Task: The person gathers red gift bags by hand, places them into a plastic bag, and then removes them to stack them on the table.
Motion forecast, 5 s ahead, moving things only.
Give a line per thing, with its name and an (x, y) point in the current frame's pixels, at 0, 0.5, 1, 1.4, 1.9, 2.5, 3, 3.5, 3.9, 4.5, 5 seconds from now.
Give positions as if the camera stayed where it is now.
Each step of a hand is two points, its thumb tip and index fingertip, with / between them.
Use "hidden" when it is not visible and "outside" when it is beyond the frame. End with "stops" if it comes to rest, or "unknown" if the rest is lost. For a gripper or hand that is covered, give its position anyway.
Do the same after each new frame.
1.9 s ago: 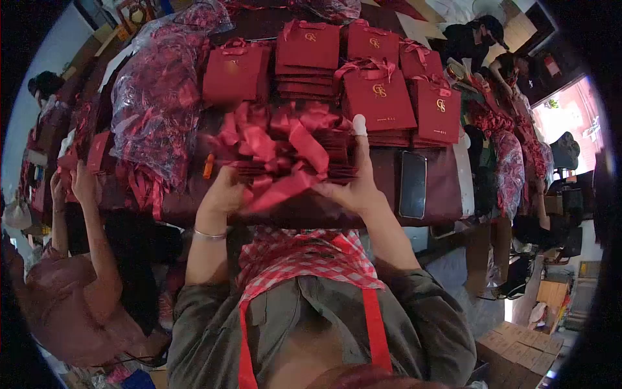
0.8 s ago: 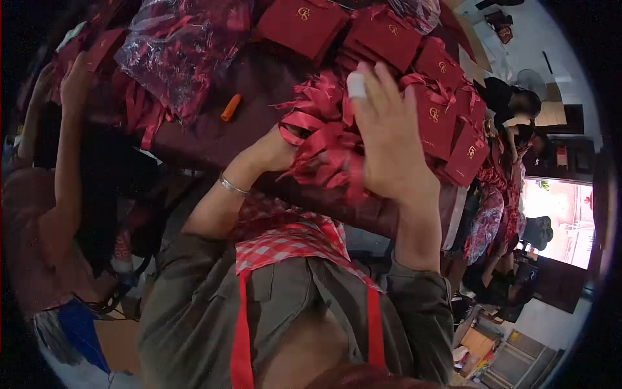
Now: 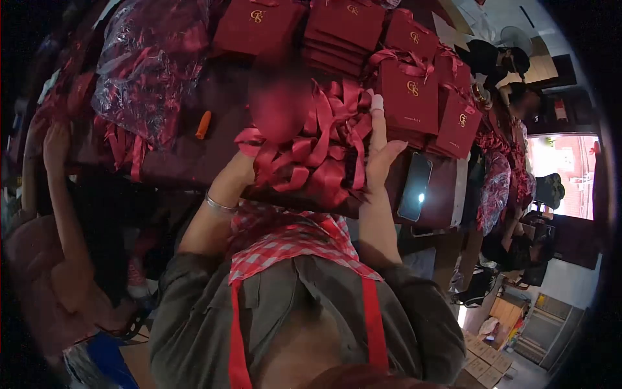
bundle of red gift bags with ribbon handles: (311, 141) (312, 142) (306, 126) (282, 123) (306, 127) (317, 153) (307, 137) (313, 142) (299, 177) (303, 155) (296, 157)
left hand: (293, 161)/(300, 136) (288, 163)/(296, 136) (275, 136)/(278, 110) (258, 134)/(257, 118) (281, 156)/(287, 141) (326, 120)/(329, 105) (262, 73)/(252, 61) (313, 177)/(321, 99) (284, 185)/(290, 172) (284, 187)/(291, 138) (260, 162)/(273, 133)
right hand: (416, 130)/(374, 111) (411, 146)/(394, 103) (409, 152)/(387, 105) (297, 182)/(356, 95) (349, 162)/(357, 74) (341, 161)/(349, 98) (338, 160)/(338, 113) (340, 153)/(335, 111) (324, 195)/(316, 178) (334, 164)/(318, 139) (336, 168)/(314, 133)

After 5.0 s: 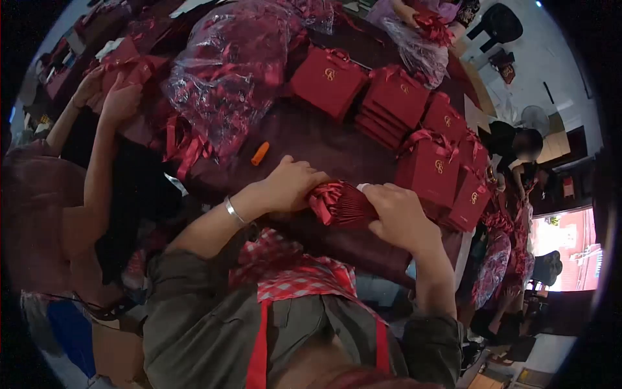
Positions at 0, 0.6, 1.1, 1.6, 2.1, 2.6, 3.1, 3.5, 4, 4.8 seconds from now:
bundle of red gift bags with ribbon handles: (342, 204) (335, 191) (337, 193) (336, 192) (336, 193) (337, 196) (333, 198) (337, 196) (338, 196) (339, 205)
left hand: (309, 201)/(325, 180) (266, 190)/(260, 169) (248, 183)/(249, 175) stops
right hand: (373, 220)/(364, 189) (368, 207)/(361, 174) (370, 202)/(366, 166) (363, 206)/(364, 171) (363, 204)/(362, 170) (364, 204)/(364, 173) (362, 203)/(366, 175) (362, 206)/(366, 177) stops

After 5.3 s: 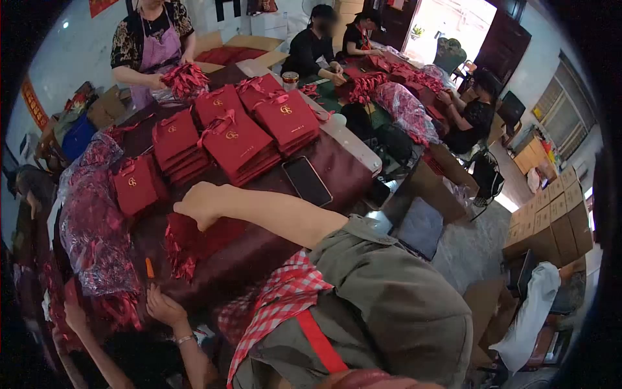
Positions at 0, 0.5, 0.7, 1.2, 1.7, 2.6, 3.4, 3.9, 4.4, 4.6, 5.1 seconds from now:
bundle of red gift bags with ribbon handles: (196, 238) (194, 239) (194, 239) (193, 238) (195, 240) (180, 230) (163, 232) (160, 234) (159, 241) (159, 245) (169, 244)
left hand: (160, 291)/(154, 285) (162, 293)/(154, 286) (162, 294)/(154, 287) (161, 293)/(155, 285) (160, 292)/(155, 287) (191, 246)/(171, 209) (173, 247)/(160, 222) (173, 242)/(160, 223) (122, 218)/(111, 197) (74, 203)/(70, 199) (51, 215)/(51, 215)
right hand: (206, 230)/(187, 212) (205, 229)/(186, 211) (205, 229)/(188, 212) (205, 228)/(188, 211) (206, 228)/(188, 212) (199, 230)/(187, 218) (174, 227)/(169, 220) (177, 237)/(166, 220) (181, 238)/(170, 221) (180, 236)/(165, 217) (183, 224)/(174, 214)

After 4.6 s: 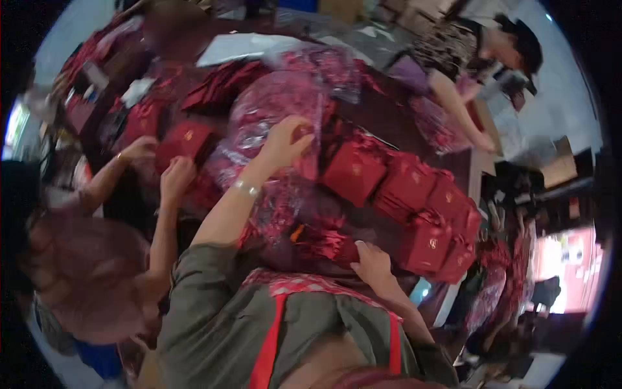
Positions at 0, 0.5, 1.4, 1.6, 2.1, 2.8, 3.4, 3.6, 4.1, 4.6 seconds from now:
bundle of red gift bags with ribbon handles: (332, 247) (333, 245) (333, 246) (334, 243) (332, 241) (336, 241) (363, 278) stops
clear plastic bag: hidden hidden (251, 46) (250, 48) (254, 44) (352, 103) (344, 214) (354, 219) (367, 233) (364, 232)
left hand: (310, 138)/(307, 123) (245, 64)/(244, 62) (257, 61)/(255, 62) (251, 64)/(248, 65) (227, 45)/(225, 44) (346, 157)/(344, 150) (339, 264)/(342, 257) (332, 263)/(341, 252) (338, 240)/(344, 228) (341, 239)/(348, 222)
right hand: (352, 265)/(359, 244) (359, 256)/(363, 244) (358, 276)/(355, 257) (356, 270)/(355, 252) (357, 264)/(356, 245) (349, 264)/(355, 247) (374, 291)/(377, 277) (376, 291)/(380, 276) stops

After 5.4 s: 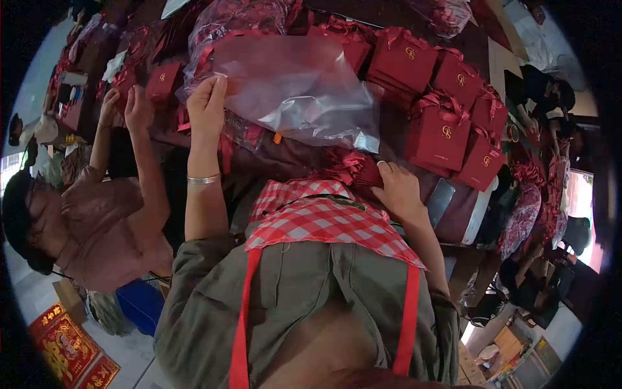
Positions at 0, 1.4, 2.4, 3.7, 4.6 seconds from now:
bundle of red gift bags with ribbon handles: (357, 169) (360, 171) (359, 171) (332, 171) (310, 184)
clear plastic bag: (292, 92) (312, 112) (308, 118) (298, 119) (317, 122)
left hand: (223, 76)/(229, 76) (277, 68)/(265, 63) (266, 94)/(265, 94) (256, 127)/(254, 107) (286, 131)/(281, 136)
right hand: (376, 189)/(383, 171) (375, 188)/(383, 170) (374, 187)/(381, 165) (366, 185)/(358, 156) (348, 187)/(334, 166)

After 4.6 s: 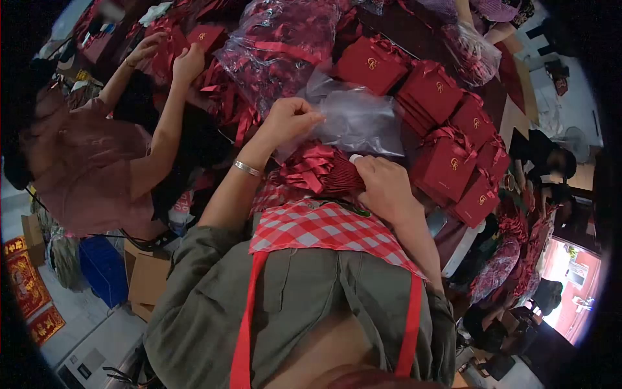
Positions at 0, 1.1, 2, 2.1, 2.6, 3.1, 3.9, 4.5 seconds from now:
bundle of red gift bags with ribbon handles: (328, 172) (332, 169) (354, 171) (350, 173) (362, 176) (372, 181) (366, 173) (358, 164)
clear plastic bag: (350, 119) (368, 120) (365, 116) (366, 118) (359, 88) (380, 117) (400, 101) (407, 119)
left hand: (318, 118)/(312, 121) (343, 125)/(347, 128) (314, 111)/(317, 71) (336, 119)/(337, 84) outside (350, 124)/(381, 101) (388, 75)/(385, 48) (389, 84)/(391, 80)
right hand: (363, 186)/(357, 161) (360, 177)/(358, 159) (382, 186)/(383, 164) (380, 182)/(378, 166) (389, 192)/(391, 177) (398, 197)/(401, 180) (395, 191)/(381, 150) (385, 169)/(379, 121)

